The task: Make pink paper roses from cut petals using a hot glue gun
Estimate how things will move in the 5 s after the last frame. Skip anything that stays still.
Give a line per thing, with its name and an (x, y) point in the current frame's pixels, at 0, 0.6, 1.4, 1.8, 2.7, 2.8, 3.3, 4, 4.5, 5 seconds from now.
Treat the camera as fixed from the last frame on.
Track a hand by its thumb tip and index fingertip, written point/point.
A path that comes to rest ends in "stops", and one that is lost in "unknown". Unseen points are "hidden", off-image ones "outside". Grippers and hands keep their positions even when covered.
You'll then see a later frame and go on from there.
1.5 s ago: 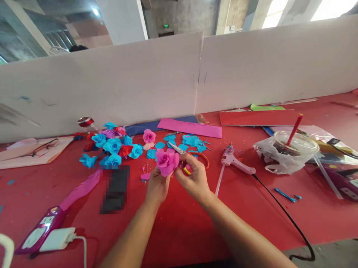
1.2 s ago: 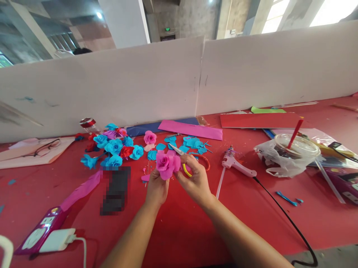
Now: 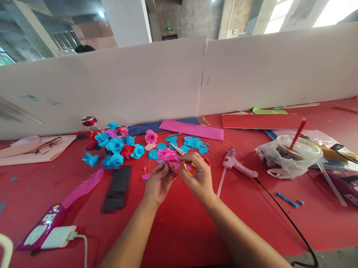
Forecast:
pink paper rose on a thin wire stem: (167, 156) (167, 157) (170, 160) (168, 162) (171, 165) (171, 166) (172, 166) (166, 156) (167, 157) (173, 159)
left hand: (169, 165)/(168, 165) (170, 166)/(168, 167) (173, 168)/(173, 168) (172, 171)/(169, 166) (171, 169)/(171, 165) (171, 169)/(171, 165) (171, 169)/(171, 163) (168, 163)/(169, 164) (173, 165)/(173, 165) (176, 168)/(177, 166)
right hand: (181, 164)/(177, 163) (180, 166)/(176, 162) (186, 168)/(182, 164) (176, 172)/(175, 173) (185, 164)/(180, 163) (188, 160)/(181, 162) (188, 158)/(182, 161) (179, 163)/(177, 160) (174, 163)/(173, 164) (177, 167)/(179, 171)

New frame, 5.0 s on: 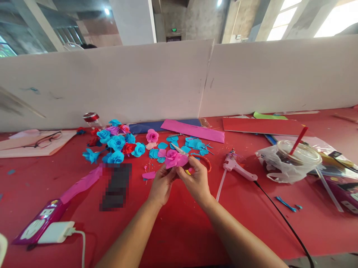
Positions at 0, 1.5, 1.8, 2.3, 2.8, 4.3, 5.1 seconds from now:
right hand: (178, 167)/(180, 171) (176, 163)/(176, 164) (179, 162)/(180, 168) (180, 162)/(181, 166) (180, 165)/(178, 163) (178, 168)/(171, 162) (174, 169)/(174, 165)

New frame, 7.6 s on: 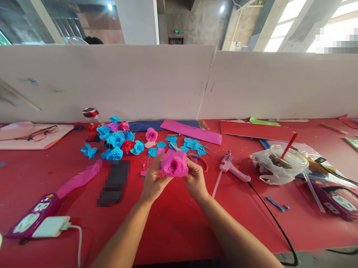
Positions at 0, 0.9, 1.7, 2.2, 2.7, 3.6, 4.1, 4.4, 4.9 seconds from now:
pink paper rose on a thin wire stem: (175, 164) (176, 160) (170, 162) (168, 157) (169, 157) (167, 155) (167, 155) (166, 162) (172, 165)
left hand: (175, 171)/(175, 160) (162, 162)/(169, 154) (175, 171)/(173, 165) (170, 165)/(172, 164) (172, 165)/(172, 165) (169, 163)/(168, 163) (172, 163)/(171, 161) unknown

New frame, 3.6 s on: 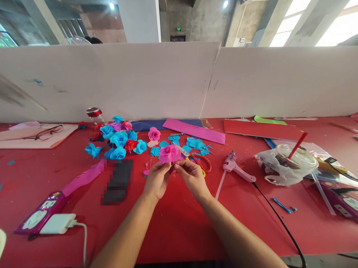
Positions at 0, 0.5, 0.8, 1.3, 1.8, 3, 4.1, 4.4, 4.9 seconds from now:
pink paper rose on a thin wire stem: (170, 154) (170, 154) (169, 162) (175, 164) (159, 156) (156, 155) (174, 162) (172, 162) (176, 165)
right hand: (174, 166)/(173, 167) (174, 167)/(172, 167) (174, 168)/(172, 165) (181, 170)/(177, 175) (183, 170)/(176, 167) (197, 161)/(197, 167) (184, 162)/(184, 165) (185, 161)/(185, 167) (187, 160)/(185, 165)

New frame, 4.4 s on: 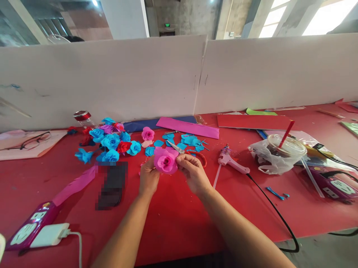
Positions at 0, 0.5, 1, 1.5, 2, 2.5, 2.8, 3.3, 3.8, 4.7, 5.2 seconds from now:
pink paper rose on a thin wire stem: (166, 161) (170, 164) (171, 165) (173, 165) (155, 158) (148, 151) (150, 150) (150, 151) (154, 149) (134, 147) (145, 145)
left hand: (165, 163)/(167, 160) (168, 164)/(170, 163) (170, 164)/(173, 165) (170, 164)/(173, 166) (160, 160)/(156, 158) (155, 156)/(154, 156) (155, 157)/(154, 158) (156, 159)/(155, 160) (157, 157)/(157, 157) (142, 151)/(140, 153) (149, 153)/(149, 154)
right hand: (178, 159)/(178, 165) (179, 157)/(179, 162) (180, 158)/(181, 164) (181, 157)/(181, 162) (174, 163)/(170, 158) (168, 168)/(164, 168) (168, 169)/(163, 170) (167, 173)/(160, 171) (168, 172)/(160, 171) (165, 177)/(161, 180) (183, 160)/(181, 162)

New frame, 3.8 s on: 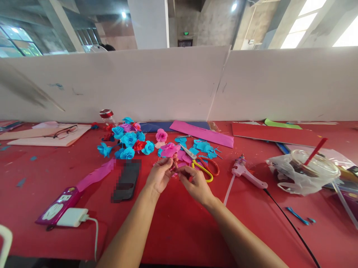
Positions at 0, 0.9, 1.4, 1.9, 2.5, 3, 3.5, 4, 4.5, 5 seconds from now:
pink paper rose on a thin wire stem: (170, 150) (152, 147) (162, 146) (171, 161) (158, 149) (146, 143) (137, 141) (151, 141) (166, 147) (170, 149)
left hand: (173, 159)/(172, 158) (159, 151)/(156, 153) (165, 154)/(164, 155) (176, 163)/(169, 156) (164, 156)/(162, 157) (151, 149)/(151, 151) (143, 148)/(143, 149) (152, 150)/(151, 151) (165, 156)/(164, 154) (170, 158)/(169, 156)
right hand: (181, 175)/(173, 173) (177, 179)/(173, 182) (196, 165)/(194, 167) (199, 167)/(195, 165) (200, 167)/(195, 167) (201, 166)/(196, 166) (169, 175)/(167, 174) (174, 163)/(172, 164) (179, 160)/(178, 163) (183, 158)/(183, 158)

